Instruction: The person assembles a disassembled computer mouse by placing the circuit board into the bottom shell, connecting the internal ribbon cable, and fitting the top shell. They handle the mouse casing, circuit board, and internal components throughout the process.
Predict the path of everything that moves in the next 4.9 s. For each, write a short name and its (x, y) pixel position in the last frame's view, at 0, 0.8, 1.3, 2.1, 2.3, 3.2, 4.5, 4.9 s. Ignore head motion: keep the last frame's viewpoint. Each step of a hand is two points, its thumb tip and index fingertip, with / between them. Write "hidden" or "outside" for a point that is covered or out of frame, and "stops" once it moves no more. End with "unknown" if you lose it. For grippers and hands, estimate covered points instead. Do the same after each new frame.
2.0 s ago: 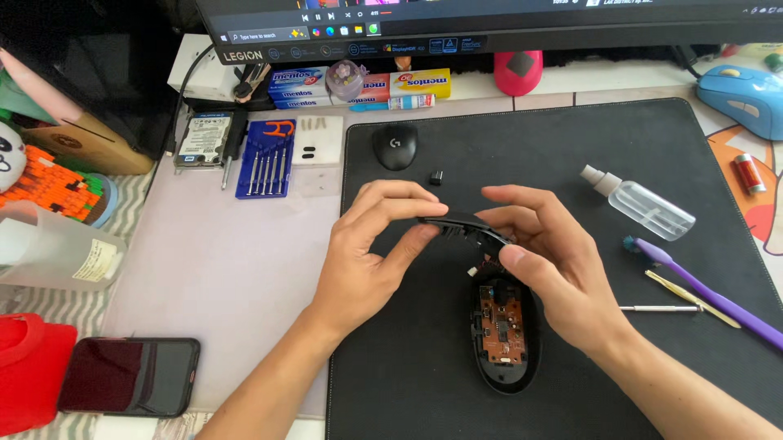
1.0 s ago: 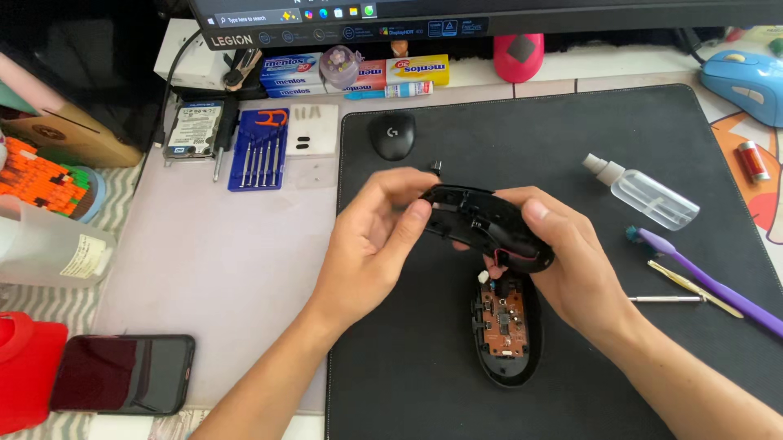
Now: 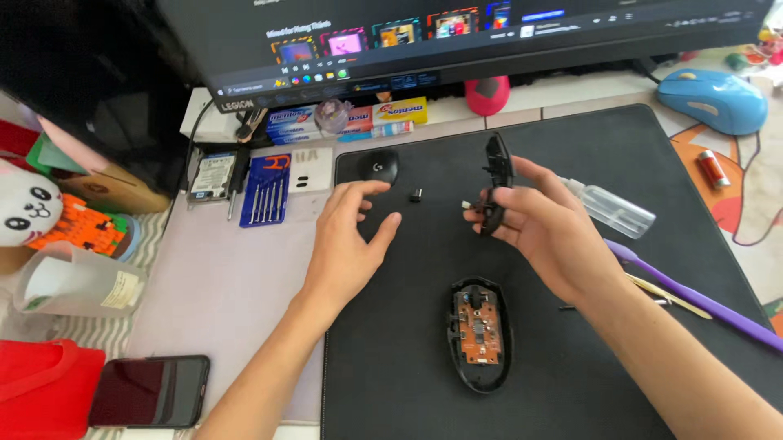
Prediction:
black mouse top shell with wire: (495, 183) (523, 183) (501, 185) (448, 211) (454, 211) (434, 206) (378, 184) (348, 179)
small black mouse button piece: (417, 196) hidden hidden (422, 221) (429, 224) hidden hidden hidden
left hand: (394, 217)/(388, 190) (433, 231)/(446, 214) (433, 238)/(443, 226) (415, 220)/(432, 220) (420, 223)/(435, 222) (430, 229)/(445, 200) (352, 187)/(377, 157) (313, 181)/(341, 160)
right hand: (501, 193)/(503, 160) (543, 176)/(505, 163) (532, 174)/(477, 173) (436, 255)/(451, 194) (445, 241)/(456, 191) (451, 245)/(445, 223) (449, 201)/(444, 186) (390, 185)/(376, 132)

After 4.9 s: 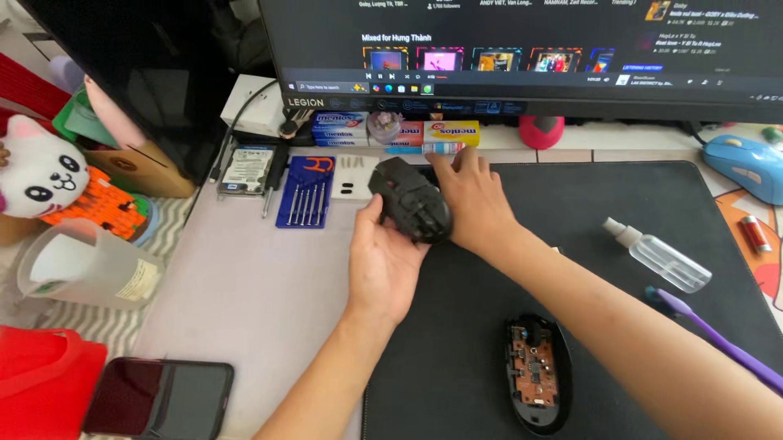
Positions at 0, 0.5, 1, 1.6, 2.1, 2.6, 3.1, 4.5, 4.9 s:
black mouse top shell with wire: (410, 200) (425, 199) (522, 252) (566, 294) (559, 308) (573, 323) (566, 329) (544, 349) (566, 361)
black mouse battery cover with G logo: hidden (487, 193) (587, 305) (599, 332) (595, 342) (612, 355) (607, 363) (631, 392) (631, 392)
small black mouse button piece: hidden hidden hidden (593, 300) (584, 313) (587, 341) (576, 341) hidden hidden
left hand: (376, 198)/(402, 179) (388, 194)/(405, 187) (510, 259)/(499, 202) (573, 327)/(570, 257) (572, 356)/(566, 269) (611, 380)/(573, 267) (616, 372)/(577, 294) (556, 298)/(568, 293) (593, 333)/(585, 315)
right hand: (436, 210)/(431, 154) (481, 211)/(484, 166) (580, 341)/(609, 289) (592, 370)/(619, 320) (598, 383)/(622, 335) (609, 393)/(661, 356) (601, 400)/(665, 405) outside/(654, 393) (558, 416)/(601, 349)

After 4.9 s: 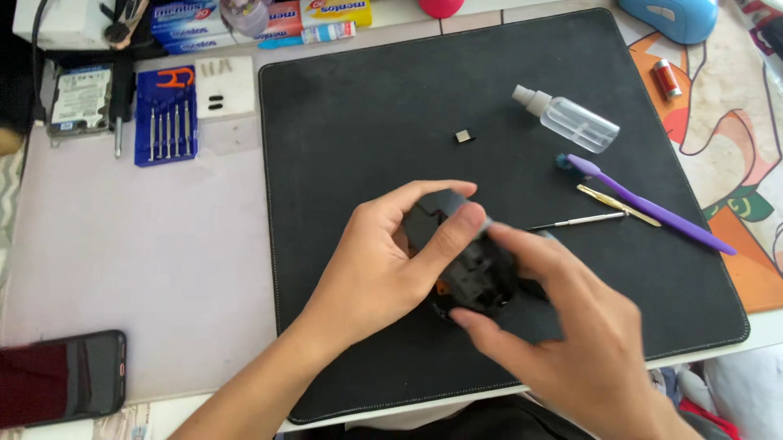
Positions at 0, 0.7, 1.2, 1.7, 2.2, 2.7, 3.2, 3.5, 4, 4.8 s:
black mouse top shell with wire: (462, 253) (665, 231) (712, 253) (616, 213) (451, 189) (453, 171) (450, 180) (447, 173) (450, 174) (425, 193)
mouse bottom shell with orange circuit board: (440, 297) (456, 263) (448, 248) (438, 237) stops
left hand: (479, 215)/(482, 199) (416, 293)/(494, 208) (436, 291)/(464, 207) (458, 218)/(463, 169) (418, 203)/(443, 170) (399, 196)/(426, 161) (412, 210)/(429, 171) (414, 200)/(431, 164) (415, 202)/(433, 164) (414, 221)/(424, 172)
right hand: (462, 310)/(497, 232) (714, 274)/(681, 196) (779, 289)/(748, 248) (696, 224)/(621, 209) (508, 187)/(483, 167) (506, 211)/(501, 223) (477, 212)/(466, 209) (480, 214)/(467, 234) (490, 216)/(465, 231) (466, 208)/(471, 205)

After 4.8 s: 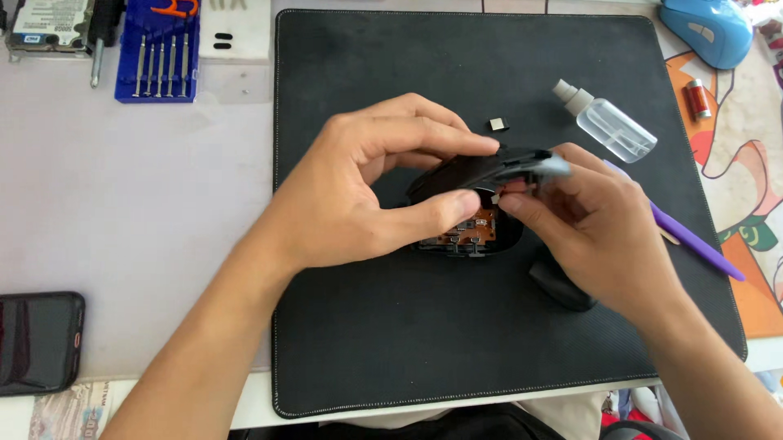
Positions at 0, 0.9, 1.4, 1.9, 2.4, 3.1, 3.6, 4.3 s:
black mouse top shell with wire: (492, 172) (440, 192) (439, 191) (441, 190) (439, 191) (520, 158) (544, 166) (492, 164)
left hand: (473, 204)/(495, 148) (417, 237)/(458, 136) (417, 237)/(455, 133) (417, 237)/(456, 132) (417, 236)/(456, 133) (477, 180)/(486, 149) (486, 181)/(498, 155) (456, 173)/(467, 134)
right hand: (504, 199)/(508, 197) (509, 203)/(513, 205) (504, 202)/(509, 204) (505, 198)/(519, 206) (502, 199)/(513, 207) (548, 219)/(518, 227) (572, 203)/(565, 234) (490, 204)/(497, 195)

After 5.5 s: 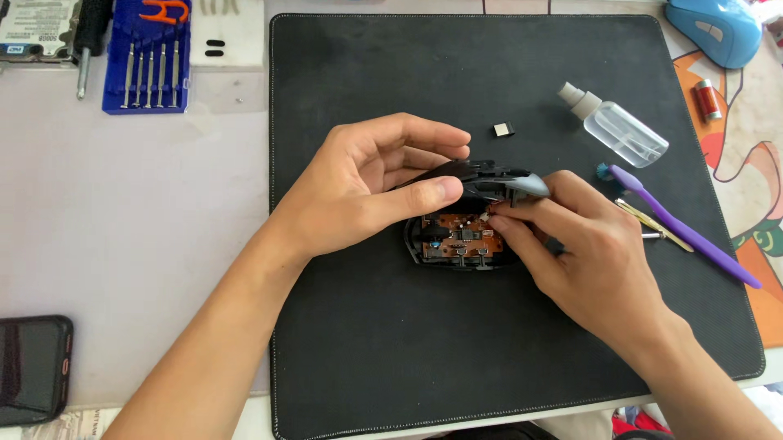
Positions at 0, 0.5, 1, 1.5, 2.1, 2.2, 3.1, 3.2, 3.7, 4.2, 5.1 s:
black mouse top shell with wire: (480, 183) (480, 188) (482, 185) (494, 178) (494, 176) (493, 175) (505, 161) (507, 161) (517, 160) (516, 164) (524, 172)
left hand: (452, 191)/(466, 149) (452, 196)/(467, 152) (453, 196)/(468, 153) (453, 189)/(468, 151) (452, 184)/(466, 150) (453, 181)/(465, 148) (453, 176)/(464, 134) (452, 172)/(465, 132) (464, 172)/(474, 142) (475, 186)/(480, 150) (480, 197)/(484, 154)
right hand: (499, 218)/(498, 210) (492, 224)/(486, 206) (496, 221)/(497, 214) (506, 227)/(485, 216) (502, 223)/(503, 212) (501, 222)/(505, 210) (503, 222)/(491, 207) (506, 220)/(493, 206) (512, 224)/(492, 207) (522, 239)/(525, 218) (528, 233)/(508, 239)

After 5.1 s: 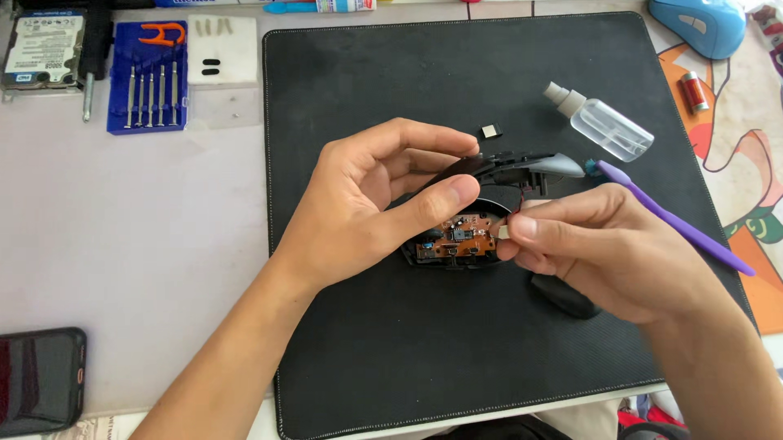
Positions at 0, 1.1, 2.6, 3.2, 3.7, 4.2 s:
black mouse top shell with wire: (508, 170) (473, 178) (469, 191) (471, 193) (471, 190) (474, 173)
left hand: (467, 196)/(470, 155) (447, 191)/(451, 146) (449, 208)/(455, 152) (450, 212)/(456, 156) (449, 212)/(457, 158) (426, 158)/(469, 146)
right hand: (522, 229)/(503, 235) (488, 214)/(490, 206) (486, 217)/(497, 225) (486, 217)/(511, 234) (485, 216)/(494, 219) (493, 214)/(497, 215)

